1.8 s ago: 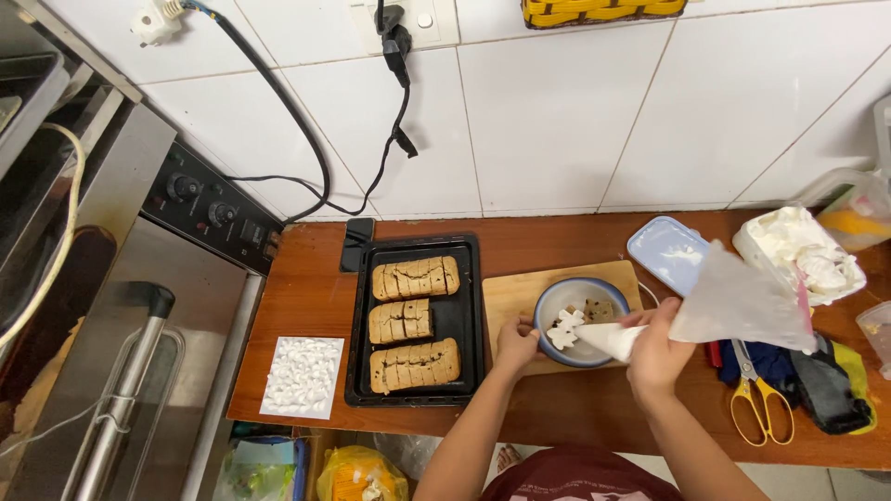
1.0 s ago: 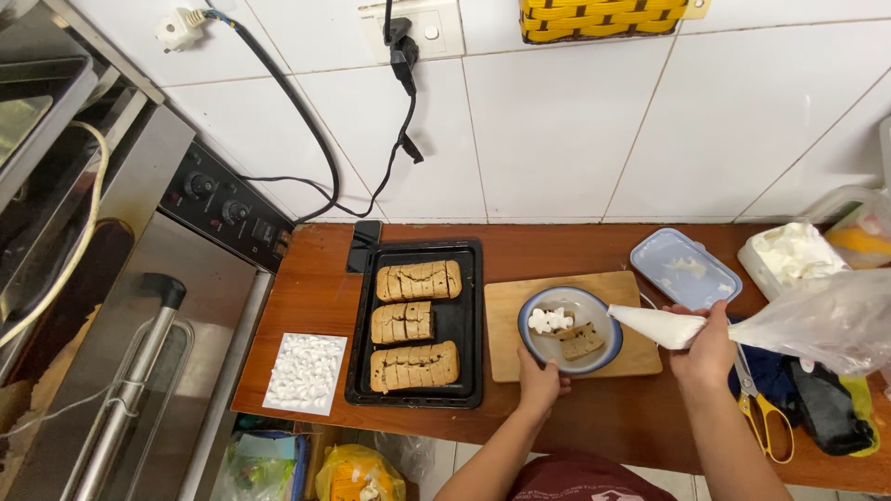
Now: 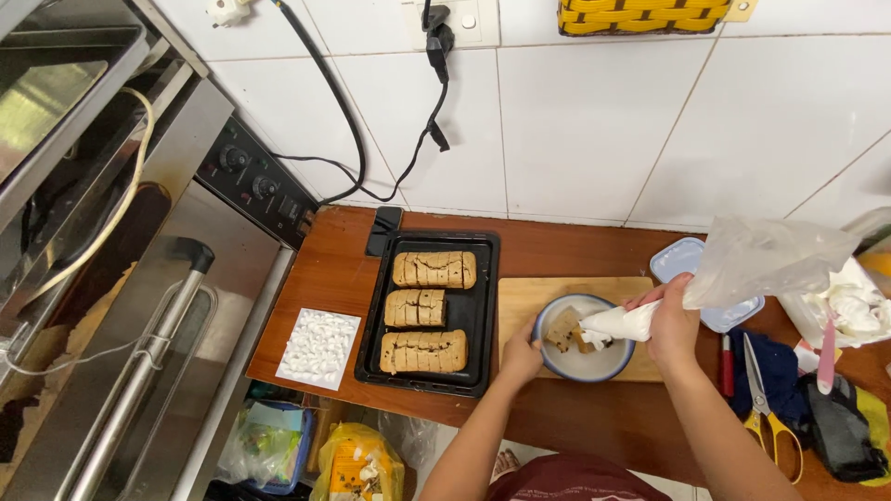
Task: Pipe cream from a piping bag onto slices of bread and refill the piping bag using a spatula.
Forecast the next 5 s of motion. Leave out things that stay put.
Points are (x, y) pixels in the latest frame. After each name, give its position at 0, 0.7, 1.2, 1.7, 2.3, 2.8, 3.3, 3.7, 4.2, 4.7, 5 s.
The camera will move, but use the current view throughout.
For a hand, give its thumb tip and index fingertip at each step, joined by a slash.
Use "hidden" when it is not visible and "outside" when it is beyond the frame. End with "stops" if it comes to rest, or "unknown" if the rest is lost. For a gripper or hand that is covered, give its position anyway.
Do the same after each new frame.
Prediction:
clear plastic piping bag: (696, 292) (621, 277) (603, 270) (562, 260) (569, 260) (599, 259) (607, 254) (622, 259) (637, 262) (640, 254) (632, 249)
left hand: (540, 341)/(532, 314) (531, 333)/(524, 313) (531, 335)/(527, 313) (531, 330)/(525, 310) (531, 330)/(525, 308) (531, 332)/(526, 310) (531, 332)/(526, 311) (532, 331)/(527, 310) (533, 331)/(529, 312) (547, 348)/(535, 339) (551, 349)/(537, 340)
right hand: (688, 273)/(654, 302) (607, 262)/(598, 286) (584, 260)/(579, 288) (548, 267)/(548, 278) (554, 267)/(559, 283) (580, 252)/(579, 279) (590, 245)/(586, 275) (604, 247)/(595, 274) (621, 253)/(610, 280) (625, 243)/(613, 268) (614, 242)/(608, 278)

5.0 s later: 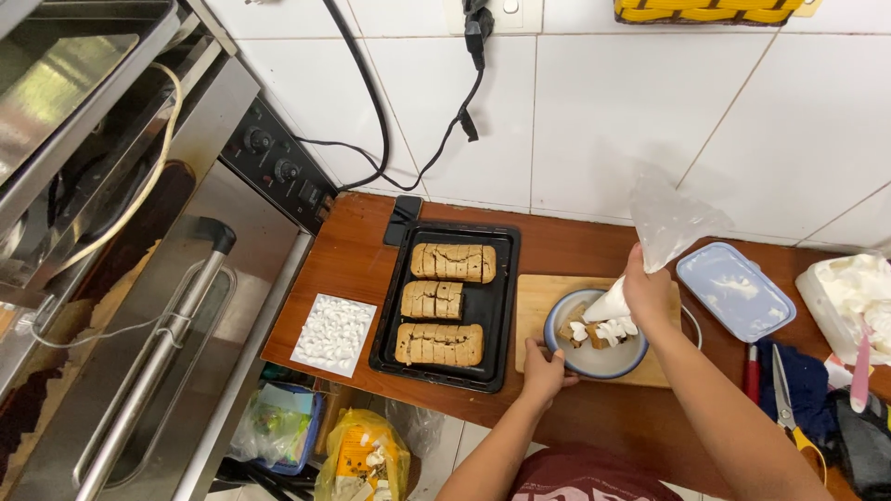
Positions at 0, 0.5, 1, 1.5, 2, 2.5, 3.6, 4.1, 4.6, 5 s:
clear plastic piping bag: (654, 255) (659, 261) (667, 264) (633, 269) (601, 262) (621, 267) (667, 279) (700, 287) (781, 347) (819, 417)
left hand: (562, 351)/(549, 342) (563, 350)/(551, 342) (563, 351)/(551, 342) (538, 320)/(539, 304) (536, 318)/(539, 301) (536, 319)/(538, 303) (536, 321)/(539, 306) (535, 323)/(532, 311) (537, 329)/(536, 326) (546, 338)/(544, 338)
right hand: (636, 247)/(627, 283) (642, 250)/(637, 276) (656, 252)/(643, 263) (610, 257)/(606, 281) (583, 269)/(584, 284) (601, 260)/(599, 282) (650, 261)/(636, 284) (687, 267)/(678, 268) (774, 326)/(743, 326) (799, 396)/(768, 387)

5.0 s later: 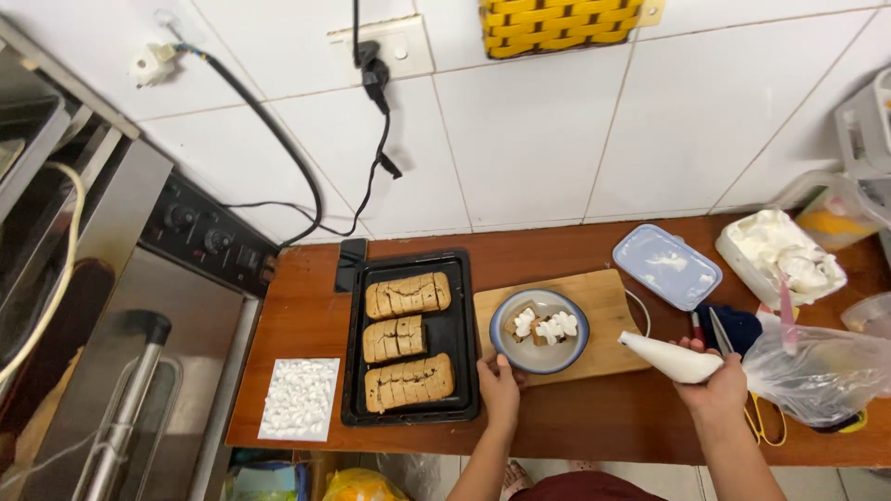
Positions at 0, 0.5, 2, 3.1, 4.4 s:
clear plastic piping bag: (759, 369) outside outside outside outside
blue-rimmed bowl with bread slices: (539, 331) (567, 335) stops
left hand: (502, 355)/(501, 355) (592, 398)/(584, 391) outside/(888, 329) outside outside
right hand: (738, 354)/(711, 351) (857, 361)/(809, 365) outside (862, 258)/(850, 233) (826, 256)/(845, 222)

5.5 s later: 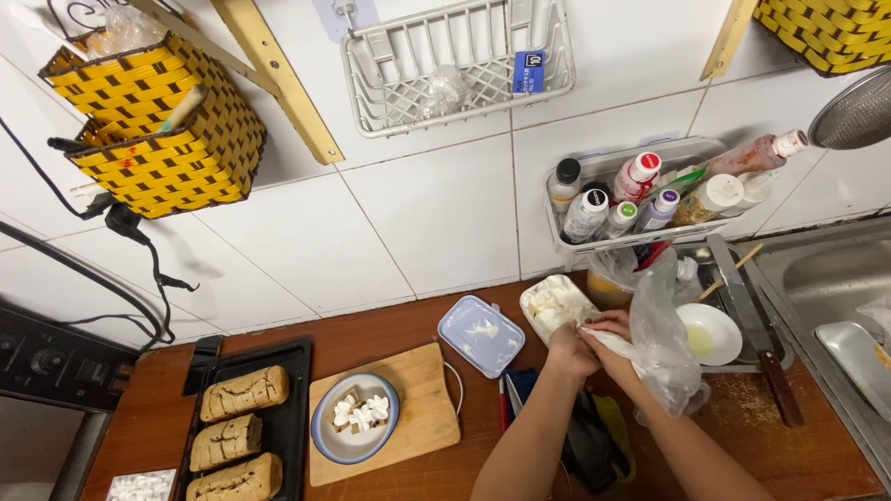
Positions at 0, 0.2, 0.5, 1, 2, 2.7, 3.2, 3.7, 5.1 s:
clear plastic piping bag: (651, 341) (646, 344) (629, 331) (640, 331) (765, 472) stops
plastic tub of cream: (560, 309) (560, 309) (560, 309) (563, 320) (533, 334) (459, 386) (439, 412) (428, 411) (414, 400)
pink spatula: (552, 381) (552, 381) (552, 381) (552, 381) (552, 381) (515, 446) (533, 451) (564, 491) (547, 489)
left hand: (573, 322)/(599, 316) (579, 321)/(602, 316) (580, 322)/(600, 324) (534, 330)/(528, 337) (518, 356)/(508, 353) (403, 412)/(460, 364) (399, 398)/(445, 367) (390, 387)/(438, 363) (383, 377)/(426, 354)
right hand: (583, 332)/(587, 326) (586, 331)/(591, 328) (589, 331)/(594, 325) (591, 353)/(596, 352) (662, 435)/(652, 458) (560, 483)/(543, 468) outside/(573, 448) outside/(634, 496) outside/(606, 498)

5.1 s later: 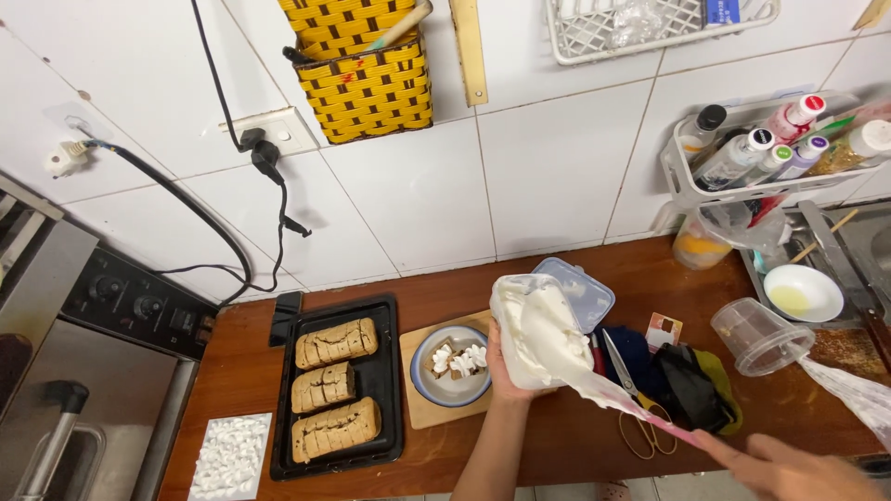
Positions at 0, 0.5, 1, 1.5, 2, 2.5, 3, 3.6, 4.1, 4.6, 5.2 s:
plastic tub of cream: (542, 331) (552, 334) (566, 335) (562, 322) (580, 324) (582, 322) (823, 349) (640, 377) (520, 395) (522, 374) (537, 368)
pink spatula: (657, 420) (645, 398) (649, 382) (676, 422) (664, 428) (890, 400) outside outside hidden hidden hidden
light blue plastic lid: (578, 292) (578, 292) (578, 292) (578, 292) (578, 292) (578, 292) (578, 292) (578, 292) (551, 292) (567, 282) (537, 358)
left hand: (490, 320)/(531, 299) (505, 326)/(538, 313) (515, 329)/(551, 305) (512, 314)/(548, 292) (528, 313)/(567, 291) (535, 315)/(580, 293) (743, 306)/(851, 325) unknown
right hand: (737, 485)/(703, 435) (702, 444)/(678, 414) (691, 434)/(683, 400) (794, 493)/(740, 454) (731, 479)/(709, 470) outside outside (813, 301)/(819, 293) (556, 348)/(553, 332) (613, 308)/(611, 306) (611, 400)/(605, 403)

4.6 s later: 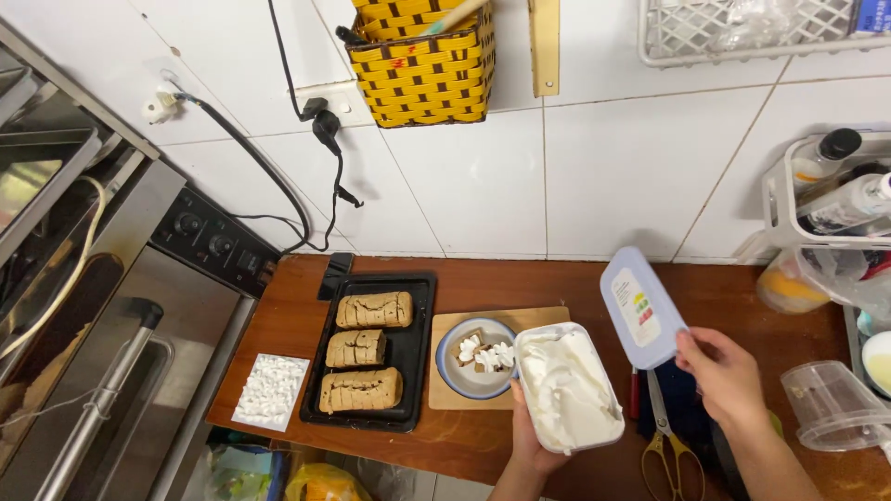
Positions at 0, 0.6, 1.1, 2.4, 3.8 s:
plastic tub of cream: (568, 387) (586, 384) (593, 411) (584, 438) (618, 365)
light blue plastic lid: (642, 306) (590, 377) (586, 406) (585, 433) (619, 358)
left hand: (510, 379)/(565, 360) (528, 363)/(586, 358) (558, 413)/(570, 376) (558, 403)/(558, 409) (593, 375)/(582, 350)
right hand: (684, 340)/(682, 336) (659, 435)/(651, 436) (658, 422)/(641, 420) (633, 384)/(604, 404) (641, 381)/(656, 377)

